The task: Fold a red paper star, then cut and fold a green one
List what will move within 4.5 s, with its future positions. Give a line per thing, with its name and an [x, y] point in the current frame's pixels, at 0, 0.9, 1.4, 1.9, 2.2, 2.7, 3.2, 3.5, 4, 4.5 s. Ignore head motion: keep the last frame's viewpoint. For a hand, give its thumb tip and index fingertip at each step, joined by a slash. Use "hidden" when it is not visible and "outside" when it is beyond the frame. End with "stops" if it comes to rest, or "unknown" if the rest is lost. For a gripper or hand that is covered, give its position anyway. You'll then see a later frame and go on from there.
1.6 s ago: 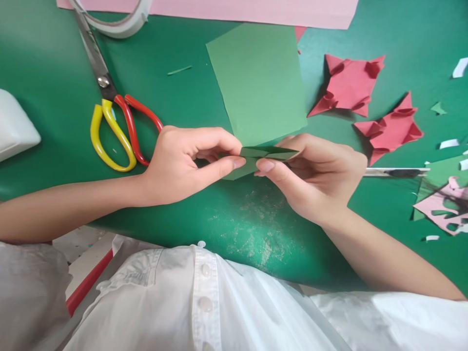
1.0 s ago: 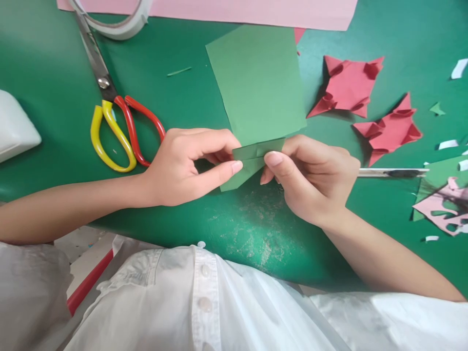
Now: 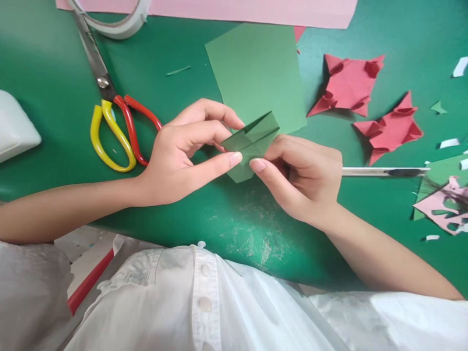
small folded green paper: [249, 145] [244, 146] [242, 152] [240, 152] [242, 149] [247, 154] [246, 152] [244, 148] [243, 146] [242, 141]
left hand: [239, 157]/[227, 159] [239, 161]/[227, 165] [234, 155]/[257, 119] [235, 138]/[248, 122] [234, 141]/[239, 120] [231, 150]/[236, 134] [230, 146]/[242, 145] [227, 143]/[240, 140] [226, 143]/[244, 141] [228, 148]/[265, 147]
right hand: [246, 161]/[268, 178] [258, 157]/[277, 183] [263, 154]/[276, 180] [250, 180]/[267, 155] [245, 179]/[255, 155] [270, 174]/[267, 155] [280, 150]/[288, 144] [275, 148]/[289, 148] [263, 159]/[272, 139] [250, 169]/[263, 133]

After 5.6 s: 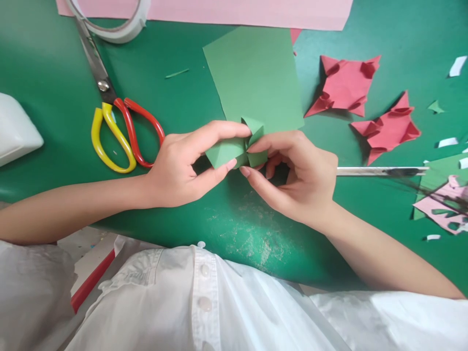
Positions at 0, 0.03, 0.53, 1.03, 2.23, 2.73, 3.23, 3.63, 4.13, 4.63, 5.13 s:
small folded green paper: [238, 147] [238, 147] [244, 161] [237, 177] [242, 174] [245, 177] [252, 182] [252, 152] [251, 143] [250, 145] [245, 147]
left hand: [231, 160]/[251, 136] [232, 161]/[250, 136] [237, 165]/[251, 131] [241, 157]/[248, 152] [239, 163]/[242, 162] [237, 164]/[243, 167] [242, 181]/[252, 190] [234, 151]/[254, 143] [236, 143]/[250, 133] [230, 146]/[253, 140] [234, 152]/[259, 146]
right hand: [244, 167]/[249, 157] [244, 167]/[249, 158] [251, 171]/[248, 168] [258, 180]/[245, 190] [241, 170]/[253, 174] [251, 160]/[257, 173] [246, 164]/[252, 176] [277, 163]/[298, 142] [271, 159]/[290, 156] [262, 165]/[265, 136] [243, 174]/[250, 128]

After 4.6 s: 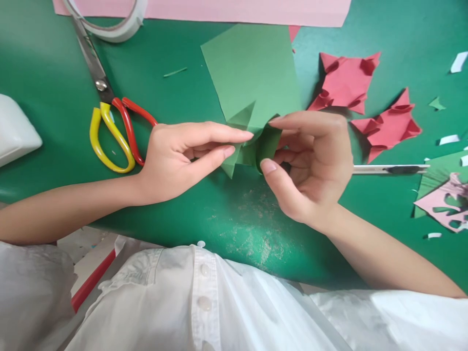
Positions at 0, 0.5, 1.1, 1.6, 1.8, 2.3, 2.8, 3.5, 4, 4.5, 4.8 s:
small folded green paper: [249, 143] [244, 146] [243, 145] [243, 153] [241, 160] [240, 163] [238, 162] [242, 161] [238, 170] [243, 158] [248, 152]
left hand: [229, 145]/[252, 138] [233, 151]/[258, 145] [230, 154]/[252, 128] [241, 156]/[226, 133] [244, 161]/[235, 136] [236, 151]/[239, 145] [242, 160]/[240, 160] [241, 152]/[231, 153] [243, 164]/[233, 171] [236, 159]/[237, 147] [239, 162]/[240, 146]
right hand: [261, 164]/[263, 134] [242, 173]/[248, 126] [237, 170]/[254, 148] [247, 170]/[246, 168] [250, 173]/[241, 176] [245, 172]/[248, 157] [248, 161]/[248, 168] [261, 151]/[261, 164] [241, 165]/[259, 174] [266, 140]/[266, 150] [278, 136]/[274, 141]

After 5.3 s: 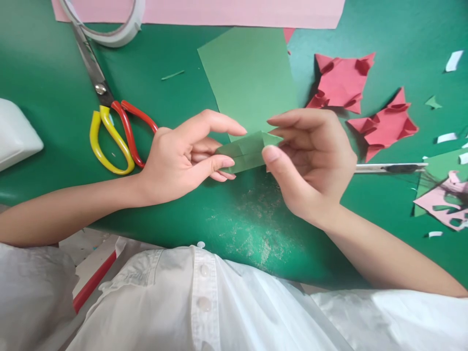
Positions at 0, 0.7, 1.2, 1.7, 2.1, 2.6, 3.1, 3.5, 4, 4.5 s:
small folded green paper: [247, 152] [243, 158] [242, 162] [241, 174] [240, 176] stops
left hand: [233, 161]/[242, 133] [236, 150]/[228, 158] [234, 153]/[225, 167] [226, 173]/[233, 165] [229, 174]/[233, 168] [231, 172]/[232, 169] [229, 176]/[218, 178] [228, 173]/[219, 172] [227, 174]/[221, 175] [229, 180]/[220, 179]
right hand: [262, 145]/[266, 128] [248, 161]/[251, 145] [257, 157]/[252, 144] [256, 157]/[243, 158] [252, 156]/[244, 159] [251, 157]/[246, 161] [253, 157]/[247, 164] [250, 157]/[244, 160] [248, 156]/[245, 164] [241, 163]/[246, 171]

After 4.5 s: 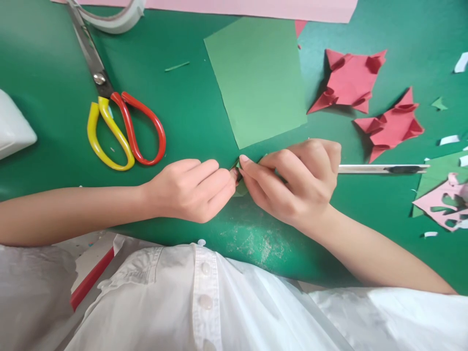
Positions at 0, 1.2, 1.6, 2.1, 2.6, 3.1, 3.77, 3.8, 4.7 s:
left hand: [232, 178]/[223, 177] [229, 184]/[233, 175] [231, 183]/[233, 170] [231, 184]/[234, 171] [236, 183]/[238, 166] [229, 179]/[238, 172] [232, 178]/[235, 177] [232, 178]/[235, 177] [229, 182]/[236, 174]
right hand: [245, 160]/[250, 169] [246, 169]/[245, 172] [251, 168]/[259, 183] [258, 156]/[262, 164] [258, 155]/[262, 160] [246, 172]/[256, 162] [257, 162]/[262, 174] [257, 162]/[262, 174] [249, 163]/[262, 177]

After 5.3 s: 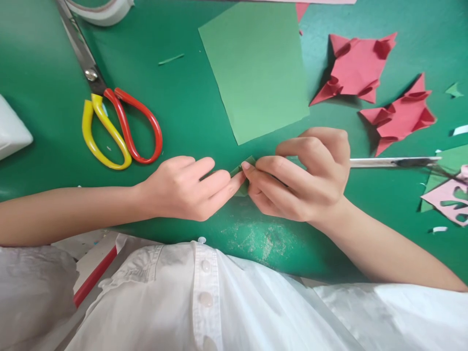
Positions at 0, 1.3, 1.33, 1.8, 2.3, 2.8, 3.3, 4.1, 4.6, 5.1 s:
left hand: [230, 180]/[235, 173] [231, 181]/[233, 169] [231, 181]/[232, 169] [232, 174]/[230, 171] [231, 171]/[230, 169] [234, 174]/[231, 175] [230, 174]/[257, 169] [231, 183]/[244, 174] [234, 199]/[236, 177] [230, 177]/[237, 162]
right hand: [250, 163]/[262, 177] [249, 170]/[254, 172] [249, 169]/[255, 173] [251, 169]/[253, 166] [250, 171]/[257, 169] [251, 174]/[274, 177] [247, 177]/[273, 180] [252, 176]/[272, 178] [252, 179]/[260, 163] [250, 178]/[267, 172]

